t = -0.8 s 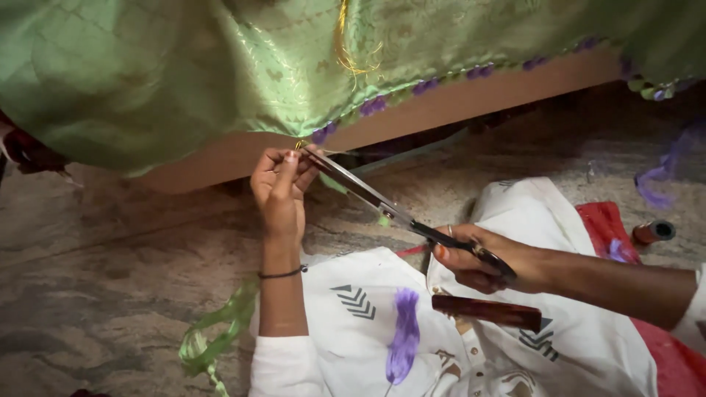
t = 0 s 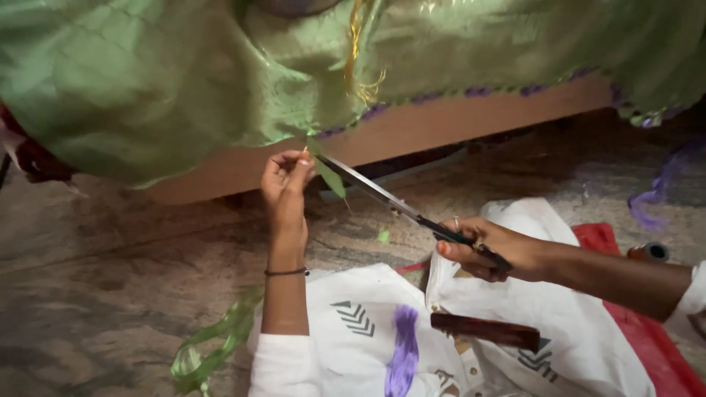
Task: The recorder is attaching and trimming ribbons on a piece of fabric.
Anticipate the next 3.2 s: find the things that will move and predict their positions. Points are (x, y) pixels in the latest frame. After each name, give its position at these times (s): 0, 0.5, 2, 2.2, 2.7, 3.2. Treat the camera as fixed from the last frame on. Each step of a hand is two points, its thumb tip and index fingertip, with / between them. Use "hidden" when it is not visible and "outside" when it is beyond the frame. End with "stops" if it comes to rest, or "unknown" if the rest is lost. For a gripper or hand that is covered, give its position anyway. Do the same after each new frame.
black-handled scissors: (417, 217) (438, 177) (419, 162) (420, 159) (424, 157) (517, 374)
short green ribbon piece: (331, 179) (333, 177) (336, 200) (338, 200) (338, 194) (332, 197)
left hand: (304, 158)/(302, 155) (320, 150)/(329, 149) (329, 171)/(341, 175) (330, 169)/(341, 171) (325, 168)/(334, 165) (318, 171)/(331, 168)
right hand: (437, 246)/(457, 255) (471, 222)/(480, 194) (445, 199)/(446, 168) (448, 198)/(444, 168) (464, 195)/(453, 162) (566, 377)/(554, 368)

